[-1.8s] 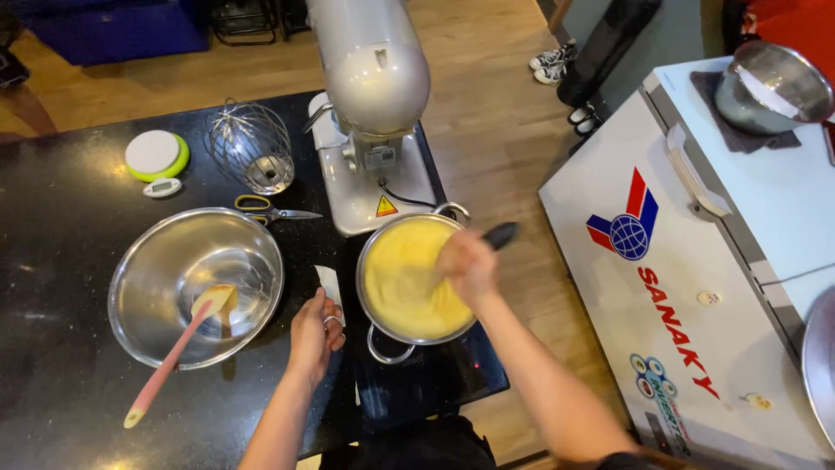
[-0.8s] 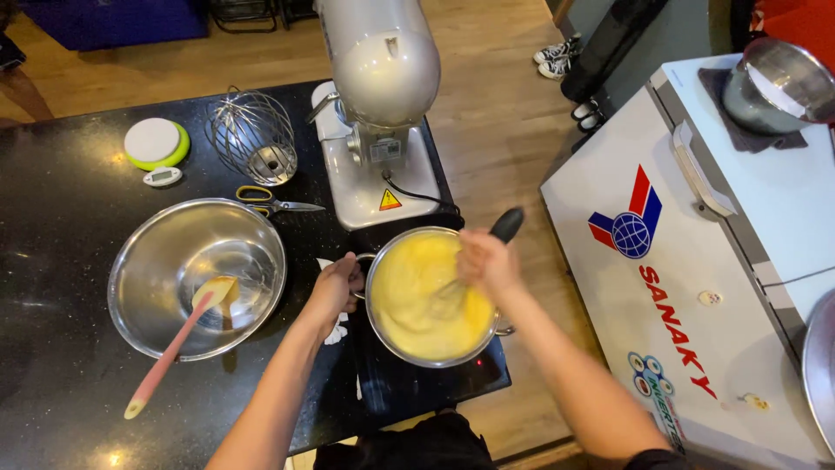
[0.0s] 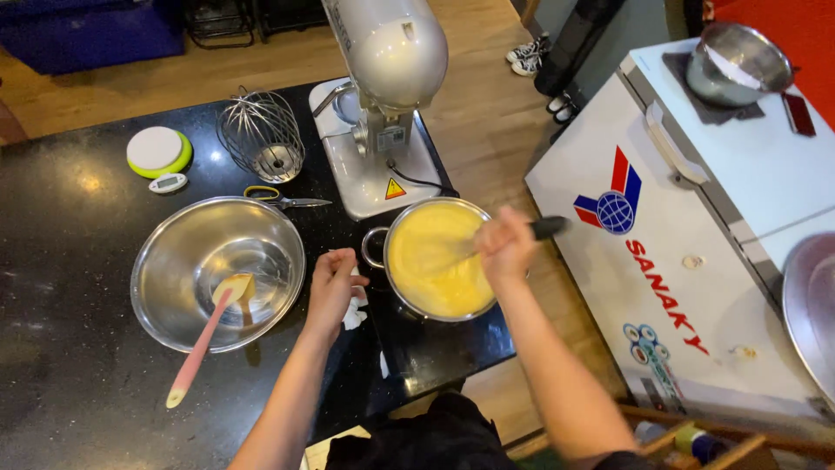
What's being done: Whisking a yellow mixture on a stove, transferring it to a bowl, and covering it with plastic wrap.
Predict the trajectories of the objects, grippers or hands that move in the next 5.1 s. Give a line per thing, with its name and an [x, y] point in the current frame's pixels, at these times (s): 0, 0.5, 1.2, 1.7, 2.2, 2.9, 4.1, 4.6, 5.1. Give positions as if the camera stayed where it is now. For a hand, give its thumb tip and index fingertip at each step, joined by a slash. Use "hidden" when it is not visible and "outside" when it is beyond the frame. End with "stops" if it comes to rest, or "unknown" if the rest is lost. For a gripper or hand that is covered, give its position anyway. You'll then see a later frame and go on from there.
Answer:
small two-handled steel pot: [442, 260] [442, 260] [442, 260] [442, 260] [442, 260] [442, 260] [442, 260] [418, 262] [249, 219]
black-handled hand whisk: [489, 243] [525, 264] [518, 266] [526, 275] [531, 280] [360, 287] [253, 326] stops
pink-handled spatula: [210, 329] [210, 329] [238, 329] [233, 320] [236, 324] [229, 329] [498, 244] [493, 219] [358, 138]
wide steel mixing bowl: [218, 274] [231, 284] [263, 293] [254, 293] stops
left hand: [344, 253]/[350, 251] [340, 327]/[290, 299] [222, 374]/[188, 378] [207, 370]/[183, 384] [201, 363]/[198, 380] [174, 383]/[190, 390] [337, 253]/[337, 253] [344, 242]/[337, 260] [159, 235]/[169, 266]
right hand: [525, 204]/[525, 229] [602, 257]/[585, 284] [590, 263]/[575, 290] [592, 279]/[574, 305] [594, 294]/[574, 319] [372, 298]/[366, 317] [504, 283]/[505, 274] [501, 252]/[500, 259] [350, 189]/[348, 201]

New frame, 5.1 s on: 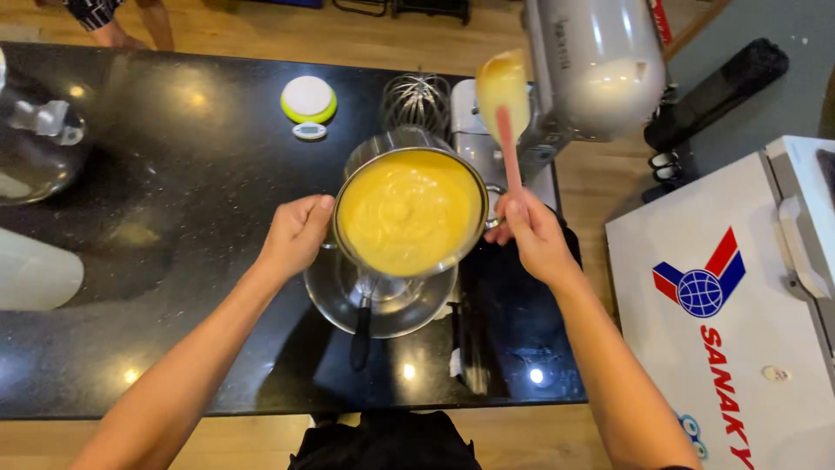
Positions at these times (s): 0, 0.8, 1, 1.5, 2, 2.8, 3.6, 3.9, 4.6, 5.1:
small two-handled steel pot: [411, 209] [364, 158] [345, 138] [329, 187] [335, 169] [338, 176] [336, 193] [325, 188] [339, 178] [345, 190]
pink-handled spatula: [510, 154] [554, 136] [556, 142] [447, 268] [413, 227] [432, 198] [366, 213] [391, 200] [385, 242] [381, 264]
left hand: [329, 201]/[325, 230] [287, 222]/[241, 216] [269, 200]/[228, 204] [277, 193]/[255, 207] [299, 196]/[274, 206] [286, 186]/[273, 208] [286, 199]/[270, 212] [283, 191]/[265, 209] [297, 223]/[271, 226] [294, 238]/[262, 246]
right hand: [509, 206]/[497, 214] [516, 188]/[496, 195] [520, 191]/[500, 189] [461, 323]/[466, 308] [426, 255]/[432, 246] [444, 241]/[455, 241] [375, 219]/[383, 220] [412, 234]/[421, 233] [389, 250]/[399, 248] [385, 276]/[398, 277]

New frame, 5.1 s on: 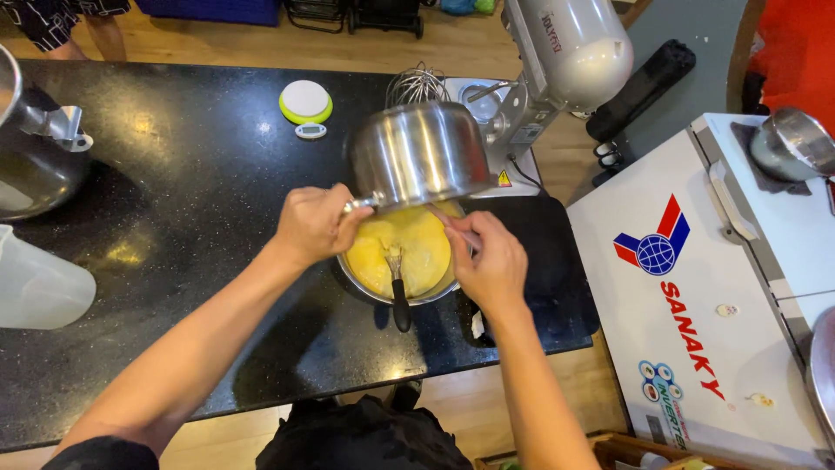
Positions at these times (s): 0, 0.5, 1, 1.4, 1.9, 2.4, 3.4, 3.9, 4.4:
small two-handled steel pot: [420, 157] [427, 151] [426, 147] [410, 156] [423, 153] [410, 155] [408, 157] [406, 173] [418, 166]
pink-handled spatula: [446, 219] [443, 232] [419, 236] [428, 246] [423, 243] [438, 268] [432, 271] [465, 252] [432, 273]
left hand: [371, 204]/[342, 214] [374, 202]/[346, 213] [373, 196]/[350, 209] [361, 195]/[340, 206] [374, 191]/[355, 205] [364, 186]/[345, 201] [364, 191]/[345, 206] [362, 198]/[339, 210] [375, 190]/[356, 203]
right hand: [451, 229]/[461, 229] [447, 239]/[458, 242] [433, 254]/[434, 259] [465, 272]/[475, 273] [443, 269]/[446, 276] [465, 288]/[476, 294] [463, 297]/[471, 302] [494, 284]/[503, 294] [459, 295]/[468, 298]

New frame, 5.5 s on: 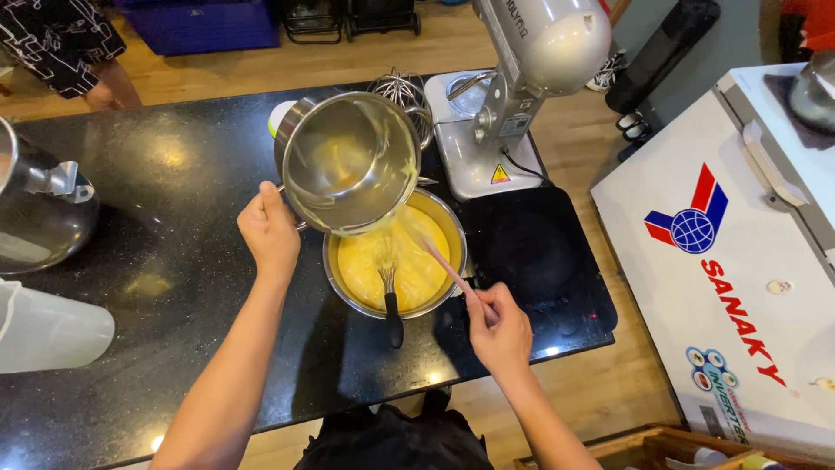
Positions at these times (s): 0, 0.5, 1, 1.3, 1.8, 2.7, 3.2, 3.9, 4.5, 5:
small two-handled steel pot: [350, 162] [372, 177] [328, 162] [349, 169] [384, 165] [351, 157] [357, 154] [362, 161] [378, 171] [350, 161]
pink-handled spatula: [446, 265] [357, 246] [442, 269] [417, 213] [399, 226] [433, 200] [397, 260] [429, 257] [417, 252] [449, 280]
left hand: [268, 186]/[282, 220] [305, 196]/[305, 226] [269, 166]/[271, 200] [305, 164]/[299, 197] [331, 174]/[325, 203] [318, 172]/[307, 201] [316, 183]/[310, 210] [311, 188]/[305, 216] [337, 187]/[330, 213] [295, 179]/[293, 213]
right hand: [471, 297]/[480, 302] [377, 267]/[376, 275] [469, 294]/[479, 296] [452, 238]/[460, 236] [429, 254]/[427, 260] [460, 224]/[477, 229] [434, 280]/[444, 288] [457, 286]/[470, 296] [453, 291]/[459, 305] [469, 310]/[481, 318]

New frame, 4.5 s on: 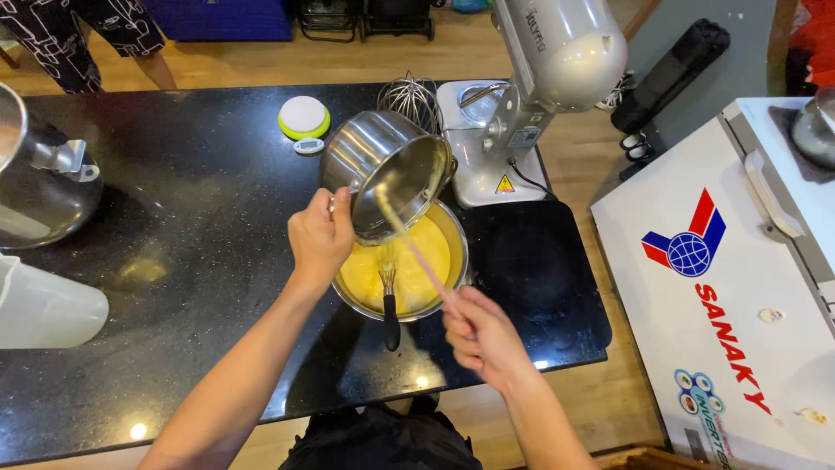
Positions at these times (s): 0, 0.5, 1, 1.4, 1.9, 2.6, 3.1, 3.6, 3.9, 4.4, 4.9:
small two-handled steel pot: [388, 175] [360, 164] [364, 176] [368, 178] [377, 176] [364, 169] [366, 155] [329, 147] [344, 167] [376, 189] [263, 200]
pink-handled spatula: [420, 258] [449, 289] [447, 279] [462, 256] [425, 281] [456, 287] [413, 297] [473, 270] [421, 213] [403, 262] [434, 269]
left hand: [345, 189]/[336, 214] [304, 178]/[299, 211] [312, 186]/[309, 212] [322, 184]/[314, 212] [338, 185]/[327, 212] [309, 171]/[303, 206] [298, 168]/[316, 195] [214, 142]/[229, 186] [236, 140]/[239, 185] [347, 180]/[333, 214] [172, 213]/[194, 257]
right hand: [454, 300]/[459, 314] [467, 320]/[479, 329] [468, 311]/[481, 317] [484, 289]/[492, 283] [453, 313]/[459, 308] [474, 315]/[485, 315] [437, 331]/[444, 330] [487, 312]/[500, 311] [466, 256]/[475, 252] [424, 268]/[428, 265] [456, 295]/[469, 298]

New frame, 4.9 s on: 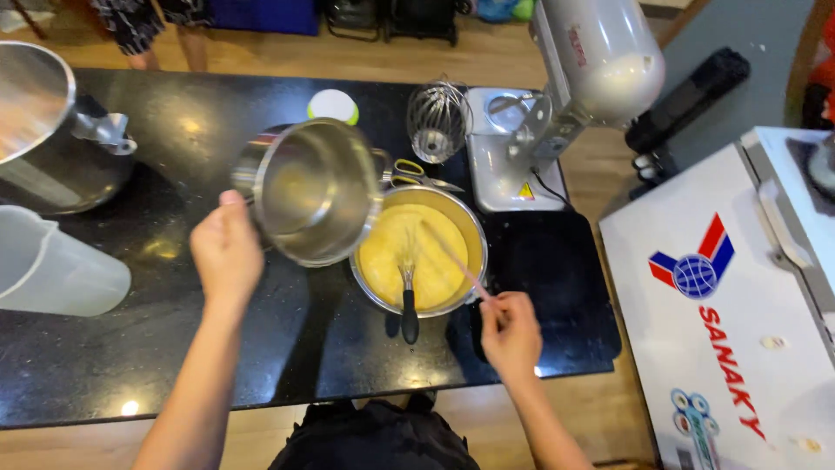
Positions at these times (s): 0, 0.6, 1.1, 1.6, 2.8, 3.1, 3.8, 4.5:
small two-handled steel pot: [313, 192] [270, 241] [260, 232] [300, 196] [294, 215] [277, 227] [267, 251] [281, 247]
pink-handled spatula: [467, 274] [453, 287] [473, 270] [350, 268] [372, 289] [481, 261] [477, 278] [472, 282]
left hand: [230, 196]/[243, 240] [187, 256]/[202, 290] [188, 245]/[205, 283] [222, 194]/[241, 235] [223, 226]/[247, 252] [196, 239]/[220, 273] [188, 275]/[204, 302] [209, 276]/[223, 297]
right hand: [487, 301]/[499, 306] [476, 311]/[485, 314] [480, 305]/[482, 305] [360, 293]/[369, 289] [414, 314]/[410, 312] [475, 301]/[484, 296] [484, 312]/[494, 313] [474, 314]/[482, 313]

